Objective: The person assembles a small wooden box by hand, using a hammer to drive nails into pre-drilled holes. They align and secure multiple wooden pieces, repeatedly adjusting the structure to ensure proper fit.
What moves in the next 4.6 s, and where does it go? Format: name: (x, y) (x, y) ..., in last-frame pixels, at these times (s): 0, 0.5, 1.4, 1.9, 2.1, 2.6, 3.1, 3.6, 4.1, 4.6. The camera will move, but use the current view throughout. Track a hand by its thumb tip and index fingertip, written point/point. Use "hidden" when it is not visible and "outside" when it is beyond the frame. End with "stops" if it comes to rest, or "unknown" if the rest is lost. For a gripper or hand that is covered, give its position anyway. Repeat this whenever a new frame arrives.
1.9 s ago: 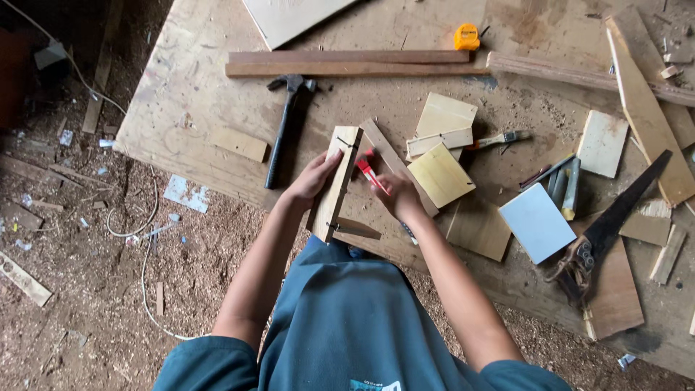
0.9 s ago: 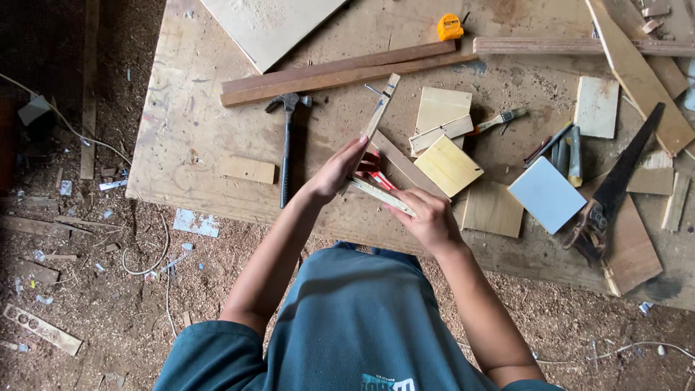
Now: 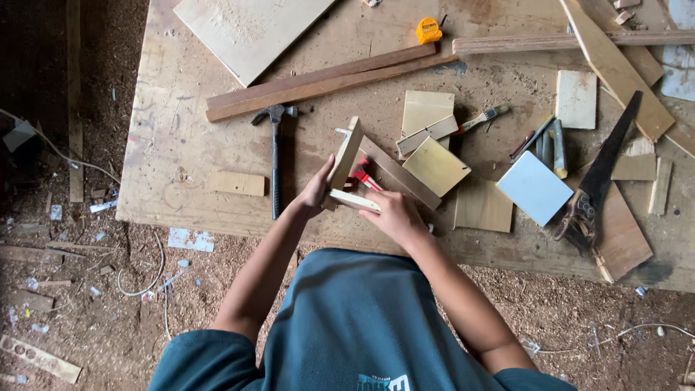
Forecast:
nailed L-shaped wooden assembly: (345, 166) (320, 147) (328, 173) (331, 174) (330, 173) (319, 135) (329, 78) (354, 75) stops
red claw hammer: (375, 185) (375, 185) (383, 198) (386, 201) (387, 202) (383, 200) (382, 203) (389, 205) stops
yellowish square wooden block: (437, 166) (437, 166) (437, 166) (437, 166) (437, 166) (437, 166) (437, 166) (430, 168) (463, 158) (489, 160)
short wooden slat with nail: (427, 135) (427, 135) (427, 135) (427, 135) (427, 135) (427, 135) (427, 135) (427, 135) (439, 128) (407, 126)
left hand: (329, 160)/(353, 168) (319, 172)/(318, 169) (315, 183)/(318, 157) (313, 177)/(322, 154) (314, 175)/(323, 152) (306, 151)/(303, 140) (323, 100)/(318, 94) (385, 173)/(386, 163) (411, 155)/(409, 130) (411, 149)/(402, 158)
right hand: (361, 214)/(366, 203) (341, 196)/(338, 184) (380, 206)/(388, 192) (383, 204)/(390, 191) (383, 205)/(391, 193) (388, 209)/(399, 200) (390, 218)/(396, 206) (422, 194)/(438, 186) (483, 175)/(483, 174) (455, 168)/(459, 161)

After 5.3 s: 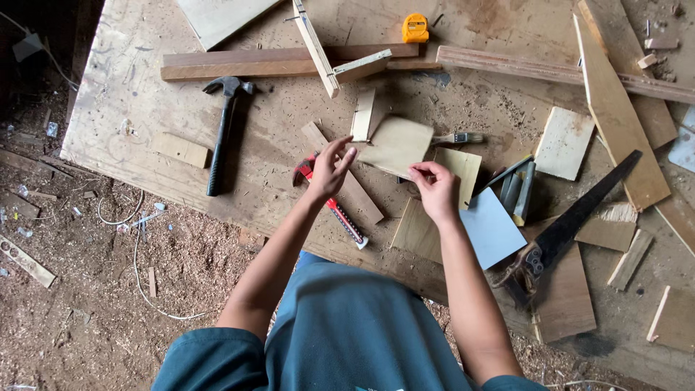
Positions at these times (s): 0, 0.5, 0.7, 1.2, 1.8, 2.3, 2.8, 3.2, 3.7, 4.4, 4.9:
red claw hammer: (331, 204) (331, 204) (331, 204) (331, 204) (314, 202) (386, 212) (395, 217) (395, 217) (395, 217) (412, 201) (409, 198)
long thin wooden strip: (346, 177) (346, 177) (346, 177) (346, 177) (346, 177) (346, 177) (321, 171) (337, 170) (327, 181) (342, 192) (337, 200)
pale plywood panel with brown back: (395, 147) (392, 224) (376, 222) (323, 203) (262, 187) (272, 180) (245, 178) (236, 157) (243, 146) stops
left hand: (353, 151)/(350, 137) (388, 233)/(366, 173) (387, 231)/(347, 183) (304, 199)/(309, 189) (248, 181)/(260, 177) (259, 174)/(265, 172) (243, 169)/(243, 159) (265, 163)/(279, 150) (298, 168)/(296, 147) (312, 172)/(308, 166) (305, 216)/(298, 219)
right hand: (412, 172)/(413, 170) (425, 190)/(420, 194) (403, 184)/(399, 181) (355, 161)/(358, 151) (312, 211)/(326, 203) (379, 221)/(392, 224) (343, 205)/(361, 189) (345, 210)/(359, 204) (341, 222)/(357, 213) (414, 205)/(432, 200) (411, 183)/(421, 185)

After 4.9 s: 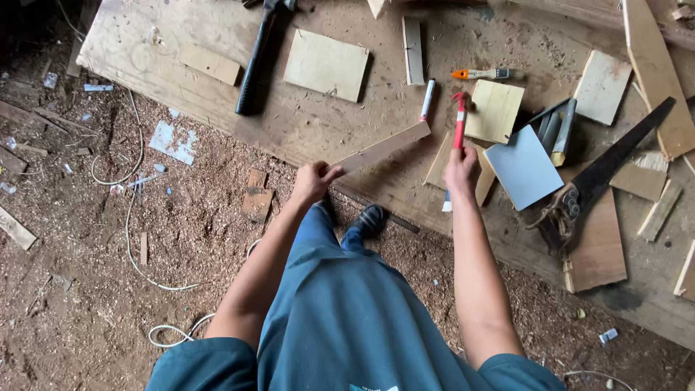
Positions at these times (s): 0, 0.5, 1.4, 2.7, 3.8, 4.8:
red claw hammer: (456, 150) (387, 195) (356, 191) (352, 174) (331, 186) (334, 176)
long thin wooden strip: (380, 150) (373, 147) (327, 159) (316, 162) stops
left hand: (341, 166)/(329, 171) (343, 164)/(330, 168) (324, 179)/(314, 186) stops
right hand: (449, 142)/(456, 145) (380, 186)/(387, 196) (357, 188)/(365, 191) (352, 166)/(360, 167) (334, 179)/(337, 169) (339, 170)/(344, 164)

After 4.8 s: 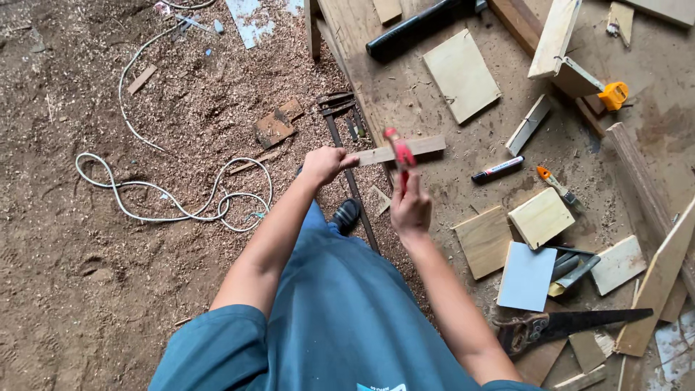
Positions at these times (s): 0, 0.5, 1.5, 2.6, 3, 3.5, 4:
red claw hammer: (403, 177) (395, 189) (480, 214) (456, 206) (472, 240) (485, 253) (466, 219)
long thin wooden strip: (392, 152) (394, 152) (450, 133) (429, 141) (443, 157) (433, 174) (442, 186)
left hand: (358, 162)/(341, 165) (360, 162)/(343, 165) (406, 157)/(400, 161) (400, 163)/(398, 160) (414, 191)/(414, 184) (431, 224)/(416, 226) (443, 222)/(436, 216)
right hand: (396, 174)/(400, 173) (391, 181)/(393, 181) (431, 163)/(439, 160) (436, 194)/(445, 202) (447, 222)/(443, 227) (459, 237)/(454, 238) (457, 247)/(466, 248)

